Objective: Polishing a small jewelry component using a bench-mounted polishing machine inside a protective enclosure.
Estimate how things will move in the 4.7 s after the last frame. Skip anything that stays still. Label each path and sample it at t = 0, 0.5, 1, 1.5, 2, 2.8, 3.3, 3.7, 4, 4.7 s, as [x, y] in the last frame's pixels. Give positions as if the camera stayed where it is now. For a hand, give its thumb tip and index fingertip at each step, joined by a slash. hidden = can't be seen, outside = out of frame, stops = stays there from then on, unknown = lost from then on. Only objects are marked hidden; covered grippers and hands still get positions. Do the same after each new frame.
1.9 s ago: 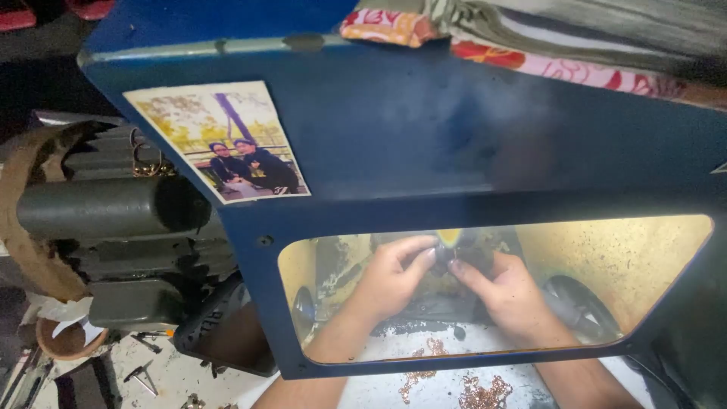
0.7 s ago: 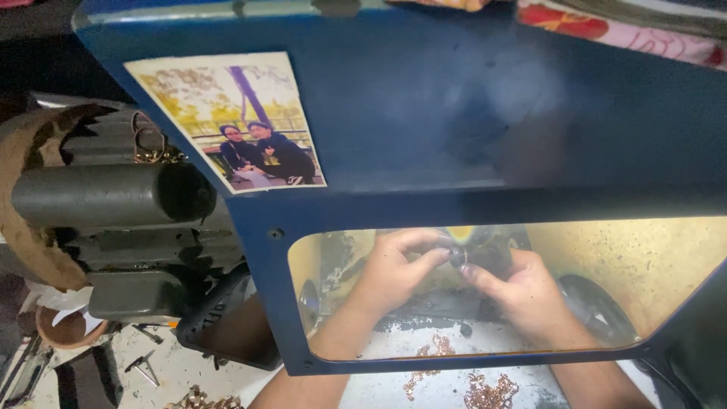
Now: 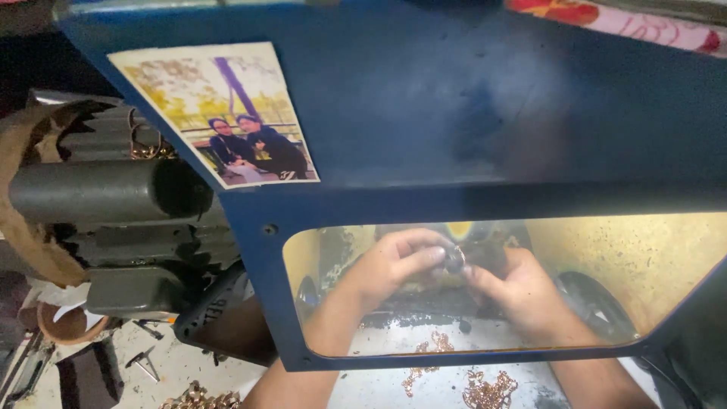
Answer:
thin metal jewelry chain: [460, 257] [466, 254] [448, 240] [453, 255] [451, 258] [447, 239] [458, 257] [458, 255] [446, 238] [452, 261]
dark cylindrical mandrel: [475, 258] [476, 255] [467, 244] [467, 263] [460, 268] [473, 244] [471, 260] [469, 259] [466, 242] [464, 268]
left hand: [444, 253]/[459, 255] [445, 252]/[456, 238] [433, 241]/[452, 231] [440, 243]/[447, 238] [442, 242]/[443, 242] [439, 242]/[441, 230] [440, 251]/[454, 242] [443, 247]/[449, 248] [439, 244]/[450, 227] [442, 252]/[450, 254]
right hand: [462, 268]/[464, 280] [465, 268]/[454, 262] [452, 240]/[448, 257] [462, 271]/[465, 298] [462, 277]/[442, 282] [448, 240]/[456, 267] [456, 274]/[442, 260] [462, 273]/[465, 292] [450, 243]/[457, 281] [465, 275]/[469, 302]

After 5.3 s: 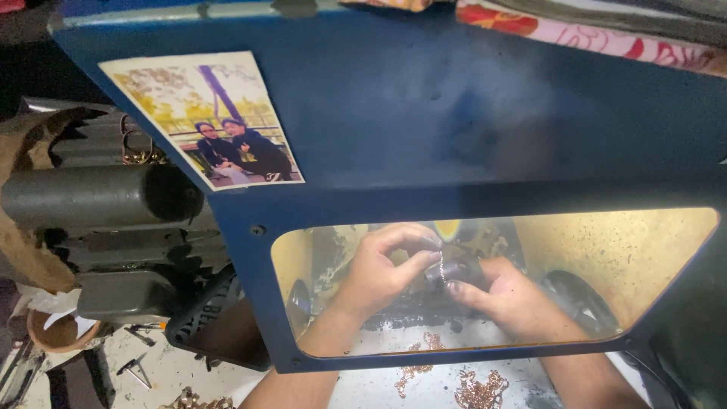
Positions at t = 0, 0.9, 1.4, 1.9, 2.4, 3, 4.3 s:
thin metal jewelry chain: [441, 266] [441, 242] [455, 262] [454, 256] [444, 244] [442, 262] [443, 258]
dark cylindrical mandrel: [454, 273] [462, 246] [464, 265] [464, 261] [462, 246] [453, 272] [460, 264]
left hand: [437, 252]/[437, 252] [428, 248]/[436, 240] [433, 259]/[448, 261] [435, 253]/[446, 250] [432, 247]/[441, 235] [433, 253]/[438, 250] [429, 244]/[431, 254]
right hand: [448, 287]/[430, 283] [442, 244]/[467, 272] [456, 279]/[440, 279] [460, 275]/[450, 274] [448, 246]/[464, 278] [454, 279]/[435, 291] [453, 280]/[435, 273]

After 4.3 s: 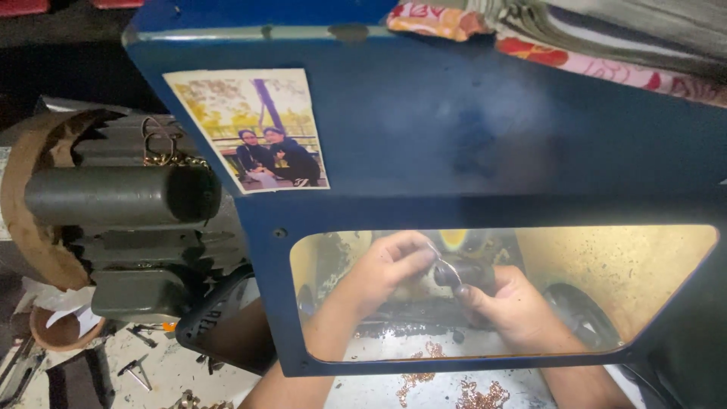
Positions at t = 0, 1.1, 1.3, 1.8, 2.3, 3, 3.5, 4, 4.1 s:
thin metal jewelry chain: [449, 267] [456, 268] [449, 269] [446, 269] [450, 269] [440, 247] [447, 268] [444, 252] [443, 249]
dark cylindrical mandrel: [465, 274] [466, 271] [458, 277] [456, 278] [464, 275] [462, 253] [460, 278] [461, 252] [460, 251]
left hand: [435, 253]/[437, 263] [437, 256]/[448, 257] [435, 254]/[444, 252] [437, 253]/[440, 246] [439, 254]/[439, 250] [431, 253]/[437, 248] [430, 258]/[429, 265] [431, 257]/[447, 252] [432, 255]/[447, 245]
right hand: [458, 289]/[439, 282] [466, 281]/[441, 288] [455, 286]/[442, 293] [455, 288]/[437, 293] [449, 289]/[439, 276] [440, 251]/[457, 278] [454, 290]/[457, 323] [447, 252]/[443, 279] [445, 250]/[451, 278]

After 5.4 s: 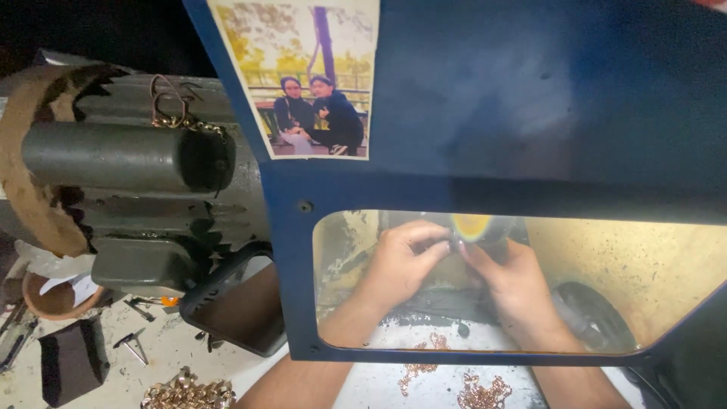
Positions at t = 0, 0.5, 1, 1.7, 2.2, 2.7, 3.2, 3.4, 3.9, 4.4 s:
thin metal jewelry chain: [460, 242] [469, 267] [476, 259] [466, 258] [461, 260] [454, 239] [467, 255] [462, 266] [468, 253] [460, 245]
dark cylindrical mandrel: [480, 248] [483, 272] [482, 260] [475, 264] [473, 274] [476, 246] [477, 258] [473, 273] [480, 253] [470, 249]
left hand: [447, 245]/[459, 241] [454, 259]/[456, 267] [453, 253]/[464, 250] [448, 247]/[460, 252] [451, 245]/[452, 238] [447, 241]/[448, 225] [446, 251]/[452, 248] [449, 256]/[449, 264] [450, 244]/[466, 245] [444, 238]/[461, 237]
right hand: [460, 242]/[463, 256] [472, 284]/[458, 280] [473, 273]/[458, 264] [471, 277]/[446, 274] [461, 290]/[455, 294] [457, 244]/[458, 268] [462, 269]/[471, 285] [466, 289]/[447, 282] [469, 259]/[477, 295] [460, 252]/[470, 286]

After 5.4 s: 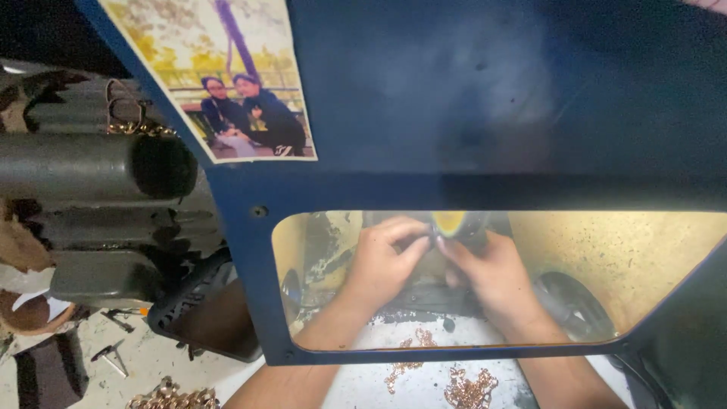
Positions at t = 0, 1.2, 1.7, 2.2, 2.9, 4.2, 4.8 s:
thin metal jewelry chain: [436, 234] [441, 260] [437, 255] [447, 259] [449, 253] [444, 263] [441, 264]
dark cylindrical mandrel: [460, 241] [452, 267] [445, 272] [457, 262] [461, 259] [455, 267] [437, 273]
left hand: [432, 238]/[434, 229] [432, 246]/[436, 244] [432, 244]/[435, 246] [434, 246]/[437, 248] [428, 243]/[434, 253] [428, 254]/[433, 264] [432, 254]/[433, 245]
right hand: [441, 242]/[444, 259] [443, 284]/[429, 282] [448, 273]/[429, 289] [441, 275]/[432, 260] [450, 269]/[438, 268] [450, 282]/[432, 273] [442, 256]/[430, 288]

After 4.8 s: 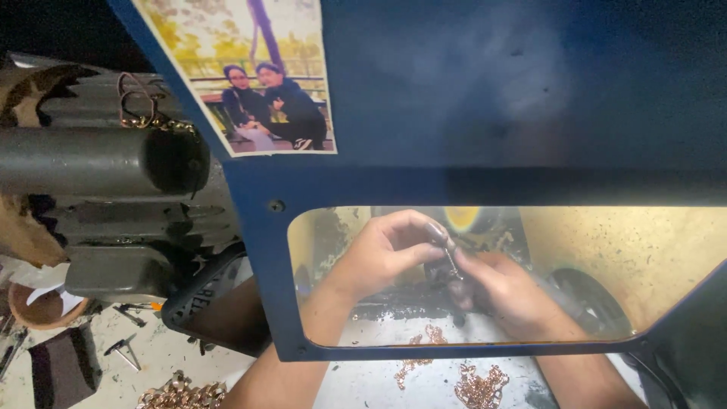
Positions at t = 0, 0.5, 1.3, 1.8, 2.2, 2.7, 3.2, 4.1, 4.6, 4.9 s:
thin metal jewelry chain: [452, 261] [448, 262] [450, 249] [466, 241] [453, 234] [459, 247] [454, 244] [448, 231] [447, 229] [451, 248]
dark cylindrical mandrel: [448, 270] [455, 267] [465, 257] [479, 243] [468, 236] [467, 252] [474, 252] [470, 237] [469, 236] [468, 252]
left hand: [444, 250]/[445, 242] [443, 243]/[444, 248] [440, 236]/[439, 231] [447, 244]/[455, 237] [435, 236]/[449, 234] [437, 242]/[448, 243] [452, 255]/[451, 236] [442, 227]/[450, 228] [440, 227]/[448, 225] [438, 244]/[439, 247]
right hand: [453, 253]/[441, 285] [452, 272]/[449, 300] [452, 270]/[438, 265] [467, 250]/[465, 267] [458, 237]/[448, 242] [464, 262]/[453, 274] [460, 259]/[457, 276] [463, 235]/[468, 264] [459, 234]/[461, 262] [465, 259]/[457, 276]

